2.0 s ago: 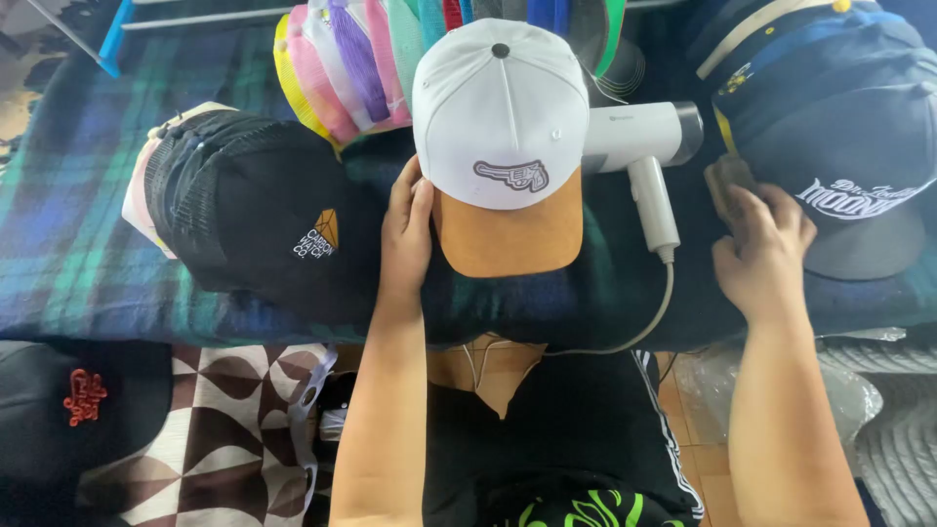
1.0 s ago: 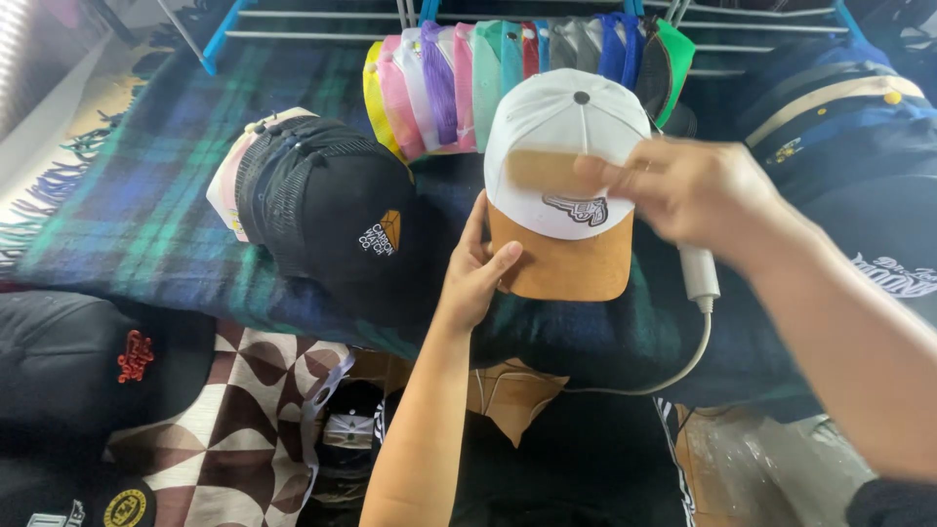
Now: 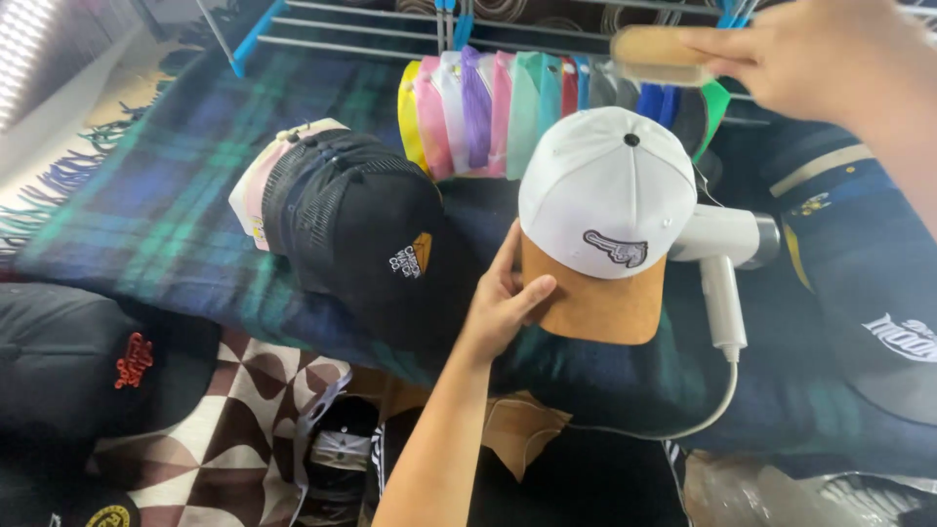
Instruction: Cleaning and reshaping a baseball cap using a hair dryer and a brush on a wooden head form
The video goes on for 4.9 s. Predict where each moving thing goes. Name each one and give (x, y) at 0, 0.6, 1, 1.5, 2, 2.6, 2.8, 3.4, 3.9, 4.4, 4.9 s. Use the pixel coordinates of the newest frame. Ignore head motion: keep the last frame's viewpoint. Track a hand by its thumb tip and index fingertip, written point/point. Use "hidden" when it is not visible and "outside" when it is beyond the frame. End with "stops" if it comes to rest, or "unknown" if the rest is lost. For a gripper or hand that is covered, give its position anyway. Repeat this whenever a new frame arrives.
wooden hand brush: (688, 56) (550, 202) (551, 248) (536, 135) (726, 162) (745, 294) (693, 282) (713, 340) (666, 332) (756, 304) (539, 261)
left hand: (552, 280)/(519, 218) (550, 281)/(539, 234) (553, 286)/(530, 266) (554, 287)/(546, 276) (552, 285)/(539, 281) (553, 281)/(541, 278) (554, 277)/(545, 272) (559, 280)/(550, 277) (553, 285)/(546, 280) (549, 283)/(541, 278) (466, 248)/(539, 243)
right hand: (728, 57)/(697, 30) (642, 177)/(544, 191) (624, 209)/(559, 273) (535, 116)/(564, 110) (752, 174)/(719, 160) (710, 345)/(735, 303) (676, 328)/(686, 284) (699, 398)/(731, 322) (649, 403)/(681, 329) (776, 347)/(772, 304) (590, 283)/(531, 259)

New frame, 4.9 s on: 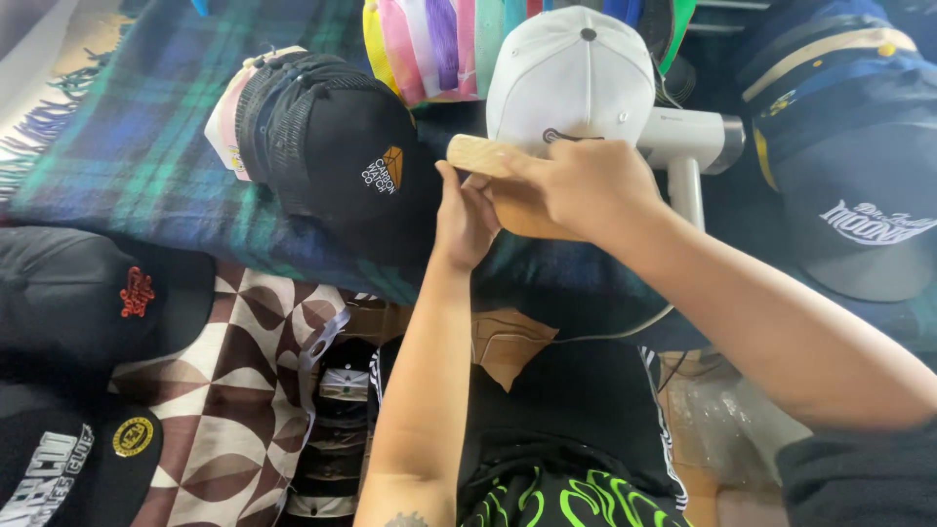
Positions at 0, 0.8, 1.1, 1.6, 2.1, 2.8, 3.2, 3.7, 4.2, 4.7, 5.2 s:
wooden hand brush: (507, 164) (568, 212) (445, 168) (554, 277) (523, 201) (677, 303) (701, 254) (714, 164) (736, 205) (703, 129) outside
left hand: (440, 162)/(511, 154) (431, 175)/(497, 164) (431, 183)/(497, 177) (422, 183)/(501, 168) (423, 183)/(495, 178) (434, 174)/(504, 183) (450, 167)/(509, 180) (525, 181)/(509, 145) (523, 189)/(484, 150) (493, 198)/(470, 163) (496, 194)/(482, 156)
right hand: (556, 182)/(499, 163) (679, 213)/(633, 196) (497, 190)/(470, 158) (653, 258)/(607, 230) (555, 207)/(525, 180) (647, 288)/(620, 258) (655, 257)/(647, 215) (655, 213)/(670, 166) (701, 266)/(679, 221) (717, 199)/(723, 155) (683, 25)/outside

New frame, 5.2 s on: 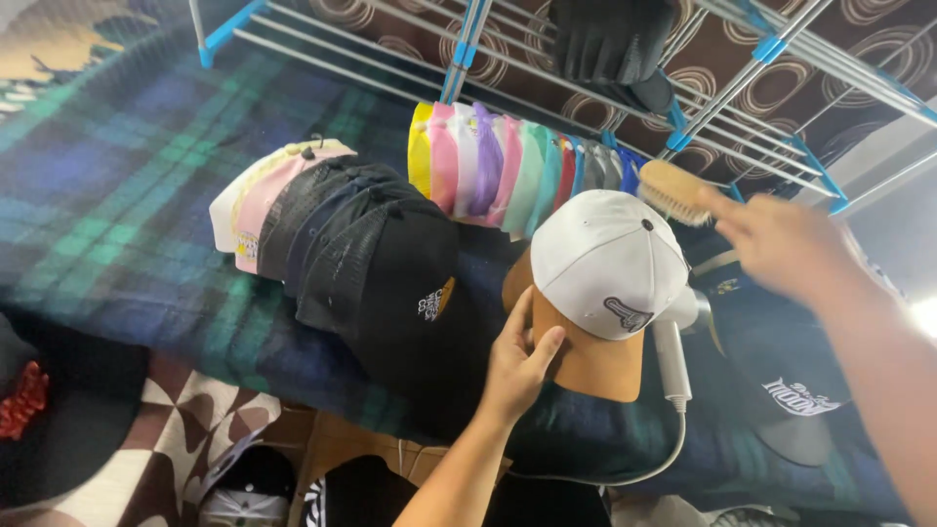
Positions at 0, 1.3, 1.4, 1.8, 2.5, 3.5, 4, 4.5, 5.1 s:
wooden hand brush: (695, 202) (691, 196) (724, 235) (800, 333) (844, 427) stops
white steamer-style hair dryer: (674, 315) (674, 315) (674, 315) (674, 315) (674, 315) (865, 333) (756, 349) (762, 350) (764, 351)
right hand: (726, 223)/(703, 192) (678, 211)/(671, 209) (711, 253)/(689, 251) (784, 361)/(764, 373) (754, 386)/(760, 358) (812, 394)/(821, 364) (720, 402)/(722, 384) (728, 407)/(726, 382) (730, 407)/(730, 388)

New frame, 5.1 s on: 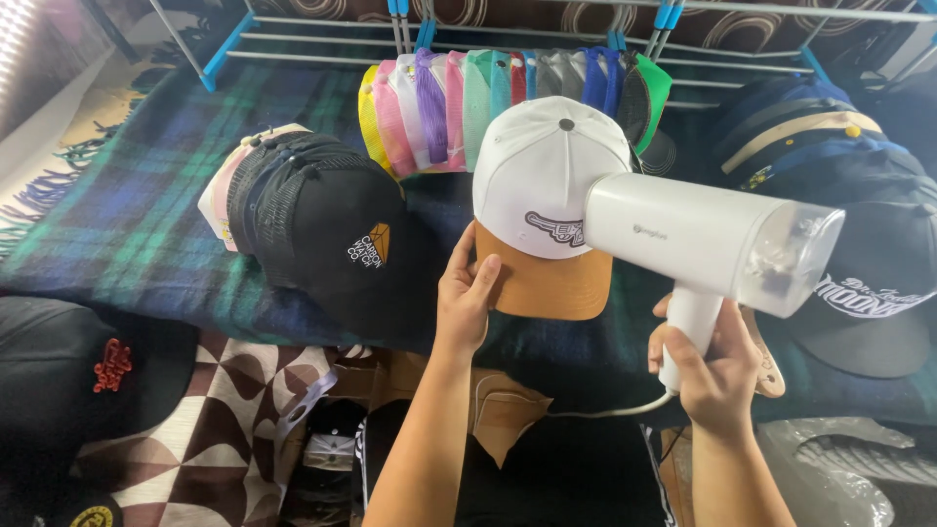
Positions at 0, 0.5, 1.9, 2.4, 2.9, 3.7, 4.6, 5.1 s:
white steamer-style hair dryer: (706, 258) (703, 267) (699, 287) (654, 316) (548, 320) (453, 280) (430, 254) (426, 238)
left hand: (494, 258)/(477, 225) (492, 258)/(475, 223) (491, 259)/(474, 225) (493, 258)/(476, 225) (589, 396)/(510, 315) (491, 311)/(496, 335) (449, 277)/(459, 284) (442, 270)/(452, 268)
right hand: (669, 325)/(674, 304) (664, 335)/(668, 307) (658, 351)/(663, 324) (610, 381)/(620, 363) (557, 395)/(554, 379) (611, 236)/(632, 195) (602, 249)/(624, 204) (599, 248)/(621, 204)

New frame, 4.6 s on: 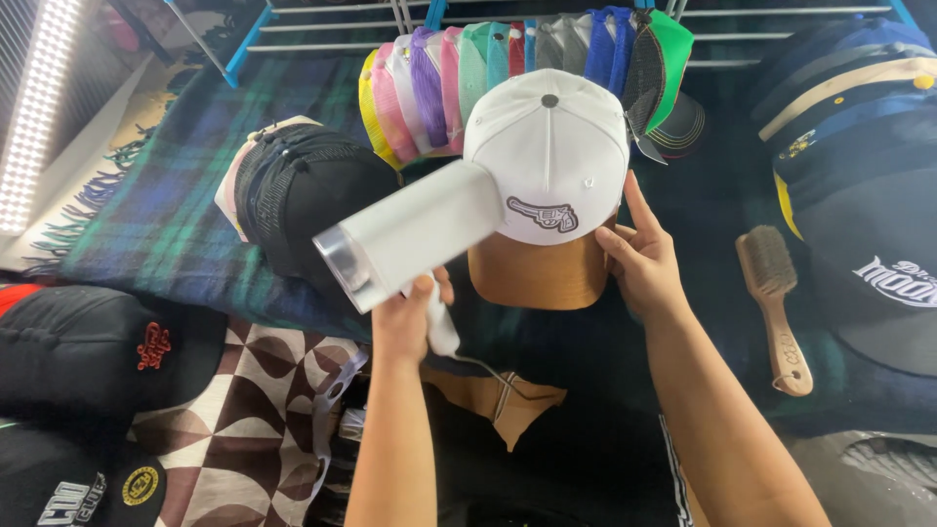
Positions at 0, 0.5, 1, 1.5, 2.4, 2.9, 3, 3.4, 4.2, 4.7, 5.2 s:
white steamer-style hair dryer: (410, 246) (401, 231) (399, 236) (443, 275) (624, 291) (695, 250) (700, 248) (669, 263) (443, 278) (405, 241) (570, 302)
left hand: (426, 270)/(444, 275) (410, 265)/(434, 260) (423, 258)/(432, 269) (494, 313)/(461, 288) (604, 347)/(571, 247) (690, 309)/(679, 205) (695, 302)/(683, 200) (666, 326)/(644, 216) (463, 311)/(453, 282) (428, 266)/(439, 275) (554, 356)/(502, 266)
right hand: (605, 233)/(632, 184) (601, 233)/(628, 184) (601, 233)/(627, 183) (602, 233)/(630, 184) (631, 250)/(634, 184) (661, 245)/(662, 191) (666, 248)/(665, 196) (655, 227)/(652, 181) (629, 226)/(631, 186) (627, 225)/(630, 186) (635, 218)/(626, 183)

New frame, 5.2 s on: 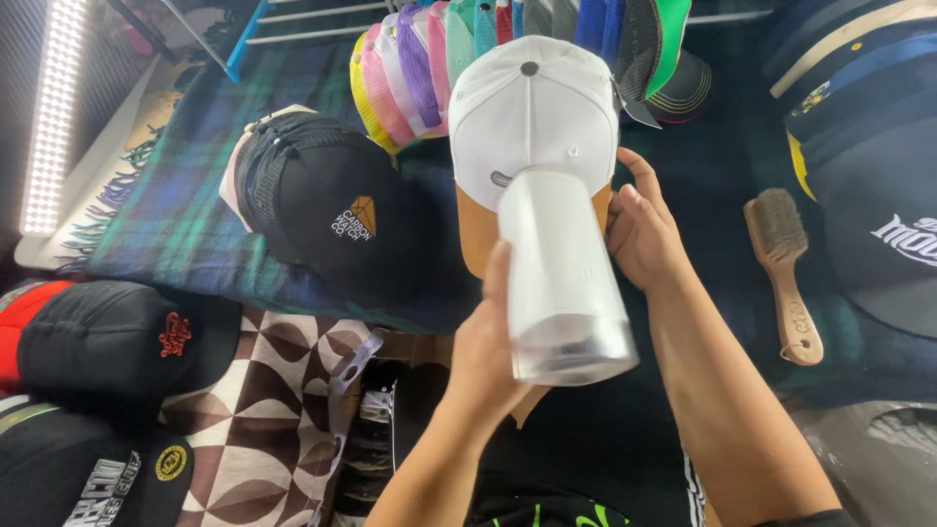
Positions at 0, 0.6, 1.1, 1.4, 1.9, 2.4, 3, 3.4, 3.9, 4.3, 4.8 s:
white steamer-style hair dryer: (559, 278) (685, 230) (687, 232) (687, 225) (680, 250) (575, 258) (383, 225) (371, 211) (460, 251) (673, 232) (624, 282)
left hand: (545, 334)/(489, 245) (681, 285)/(636, 182) (720, 267)/(647, 183) (720, 257)/(653, 178) (702, 290)/(647, 208) (562, 304)/(527, 211) (355, 249)/(381, 223) (346, 234)/(373, 208) (453, 291)/(465, 279) (664, 275)/(620, 193) (604, 320)/(578, 218)
right hand: (631, 190)/(623, 154) (693, 165)/(650, 141) (674, 184)/(627, 154) (643, 195)/(601, 163) (636, 199)/(595, 163) (646, 211)/(608, 167) (641, 215)/(615, 166) (640, 216)/(616, 167) (642, 217)/(613, 171) (653, 207)/(614, 179) (667, 183)/(614, 172)

